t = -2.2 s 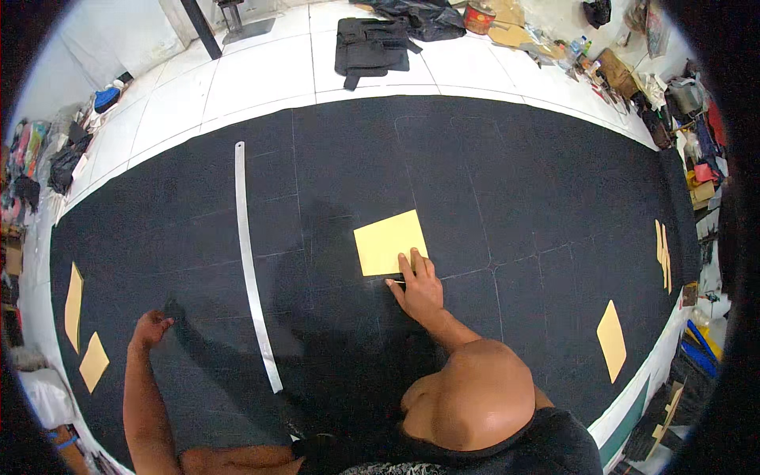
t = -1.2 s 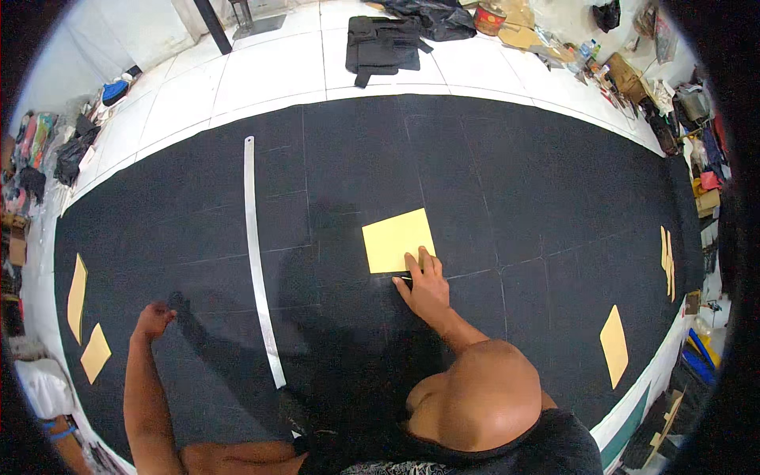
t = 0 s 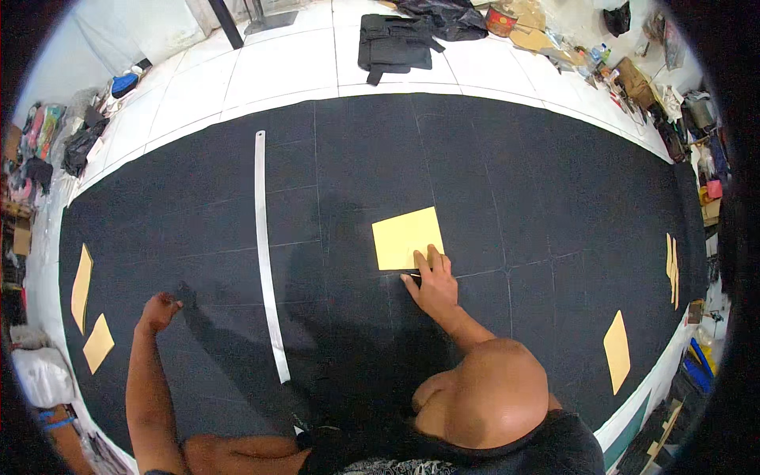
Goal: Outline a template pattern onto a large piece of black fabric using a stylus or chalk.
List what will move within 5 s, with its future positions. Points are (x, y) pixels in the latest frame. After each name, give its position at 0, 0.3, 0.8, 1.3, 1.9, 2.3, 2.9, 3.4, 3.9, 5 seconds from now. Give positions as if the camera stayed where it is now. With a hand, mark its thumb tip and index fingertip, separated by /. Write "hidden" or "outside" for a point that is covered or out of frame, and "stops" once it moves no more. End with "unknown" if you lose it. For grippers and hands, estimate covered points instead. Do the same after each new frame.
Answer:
yellow trapezoid cardboard template: (407, 239) (407, 239) (407, 240) (418, 242) (501, 308) (593, 420) outside hidden hidden (668, 416)
thin marking stylus: (414, 274) (415, 275) (426, 263) hidden hidden hidden hidden hidden hidden hidden
left hand: (179, 307)/(169, 299) (179, 304)/(170, 298) (181, 305)/(170, 298) (184, 308)/(178, 309) (255, 400)/(250, 394) outside unknown
right hand: (405, 278)/(418, 253) (406, 279)/(419, 254) (410, 267)/(429, 246) (436, 256)/(460, 246) (519, 331)/(524, 336) (596, 430)/(592, 421) outside unknown

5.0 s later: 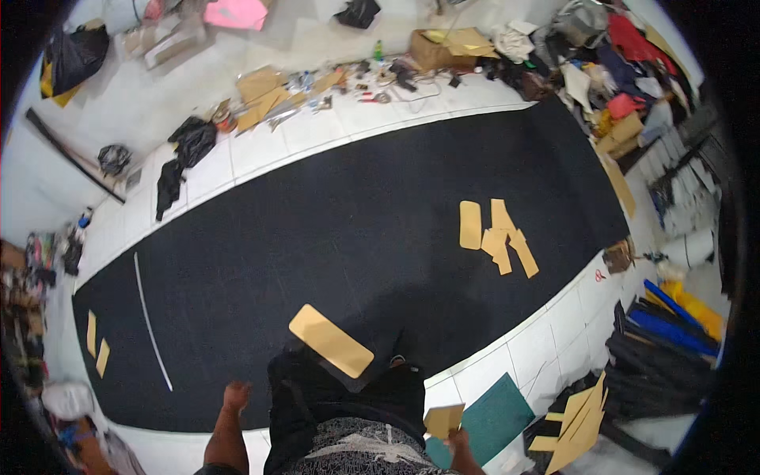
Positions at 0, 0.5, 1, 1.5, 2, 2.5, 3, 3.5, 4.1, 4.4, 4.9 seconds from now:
yellow trapezoid cardboard template: (444, 420) (516, 374) (517, 288) (518, 269) (503, 291) (467, 338) (433, 356) stops
thin marking stylus: hidden (546, 370) hidden hidden hidden hidden hidden (427, 342) stops
left hand: (253, 389)/(249, 385) (338, 413)/(332, 412) outside (533, 381)/(524, 383) (560, 364)/(558, 362) (547, 351)/(544, 347) (442, 367)/(435, 373) (435, 363)/(424, 371) stops
right hand: (447, 425)/(449, 431) (525, 379)/(528, 381) (533, 296)/(535, 290) (529, 267)/(526, 258) (516, 277)/(508, 273) (458, 330)/(452, 330) (421, 353)/(414, 355) (430, 345)/(418, 348) stops

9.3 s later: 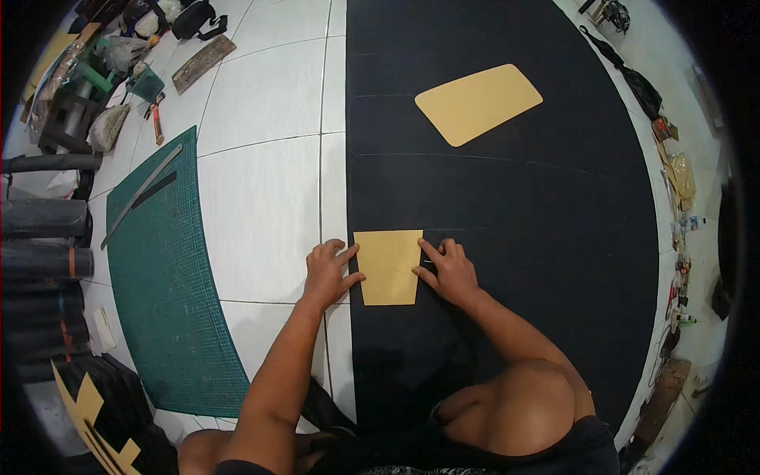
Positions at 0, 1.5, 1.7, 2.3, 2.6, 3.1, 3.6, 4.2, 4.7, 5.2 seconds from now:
thin marking stylus: (430, 262) (375, 293) (374, 293) (362, 240) (367, 221) (368, 232) (380, 229) (379, 234) (419, 224) (401, 308)
left hand: (362, 278)/(357, 247) (425, 293)/(407, 264) (425, 292)/(406, 263) (439, 299)/(414, 270) (438, 299)/(412, 266) (440, 299)/(413, 267) (439, 299)/(413, 266) (438, 301)/(414, 267) (425, 293)/(408, 264) (376, 284)/(401, 265)
right hand: (418, 272)/(423, 242) (373, 301)/(370, 299) (373, 300)/(372, 298) (360, 249)/(360, 244) (359, 228)/(361, 224) (367, 243)/(365, 236) (372, 236)/(368, 231) (374, 236)/(371, 230) (409, 230)/(407, 227) (395, 310)/(393, 305)

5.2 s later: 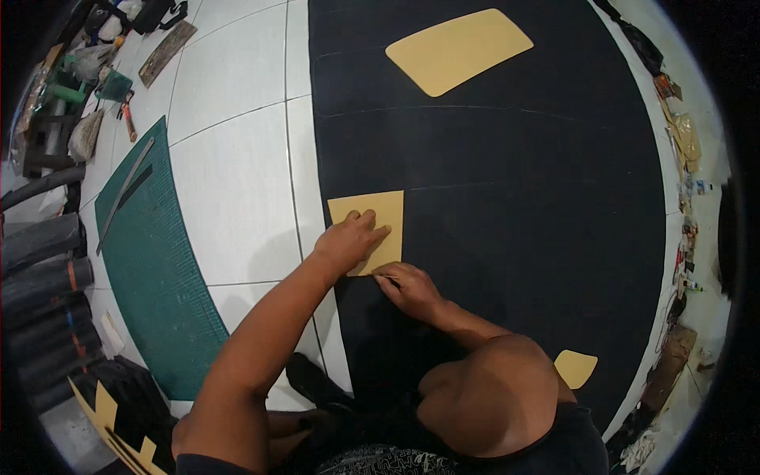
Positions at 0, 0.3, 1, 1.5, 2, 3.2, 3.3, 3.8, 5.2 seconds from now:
yellow trapezoid cardboard template: (369, 233) (370, 233) (372, 232) (370, 231) (369, 232) (368, 232) (370, 232) (369, 232) (400, 233)
thin marking stylus: (387, 277) (364, 280) (414, 273) (421, 265) (411, 270) (411, 265) (411, 264) (366, 281) (438, 279)
left hand: (360, 252)/(386, 229) (359, 257)/(389, 229) (364, 258)/(390, 228) (377, 266)/(392, 231) (387, 265)/(389, 216) (389, 265)/(392, 215) (384, 263)/(390, 213) (365, 261)/(391, 215) (406, 250)/(370, 243)
right hand: (380, 280)/(379, 274) (361, 283)/(359, 276) (408, 279)/(408, 272) (421, 268)/(420, 263) (409, 272)/(409, 267) (406, 268)/(404, 262) (409, 273)/(409, 267) (362, 285)/(359, 277) (427, 288)/(427, 278)

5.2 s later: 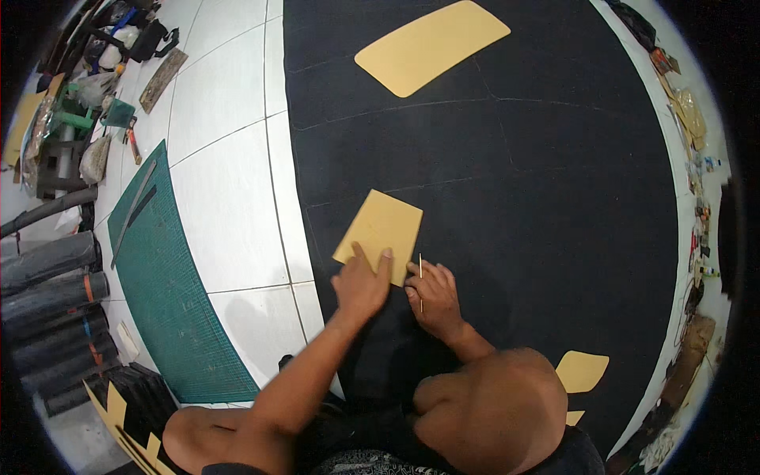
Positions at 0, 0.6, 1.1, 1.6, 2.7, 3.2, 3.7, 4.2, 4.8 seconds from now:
yellow trapezoid cardboard template: (381, 236) (411, 231) stops
thin marking stylus: (420, 280) (443, 255) (443, 255) (444, 254) (445, 254) (443, 255) (443, 255) (444, 254) (408, 279)
left hand: (386, 252)/(354, 247) (383, 248)/(380, 211) (383, 247)/(378, 209) (381, 247)/(378, 209) (383, 254)/(379, 211) (383, 253)/(378, 210) (384, 252)/(380, 210) (390, 247)/(401, 223) (399, 260)/(413, 219)
right hand: (409, 290)/(410, 279) (429, 263)/(430, 249) unknown

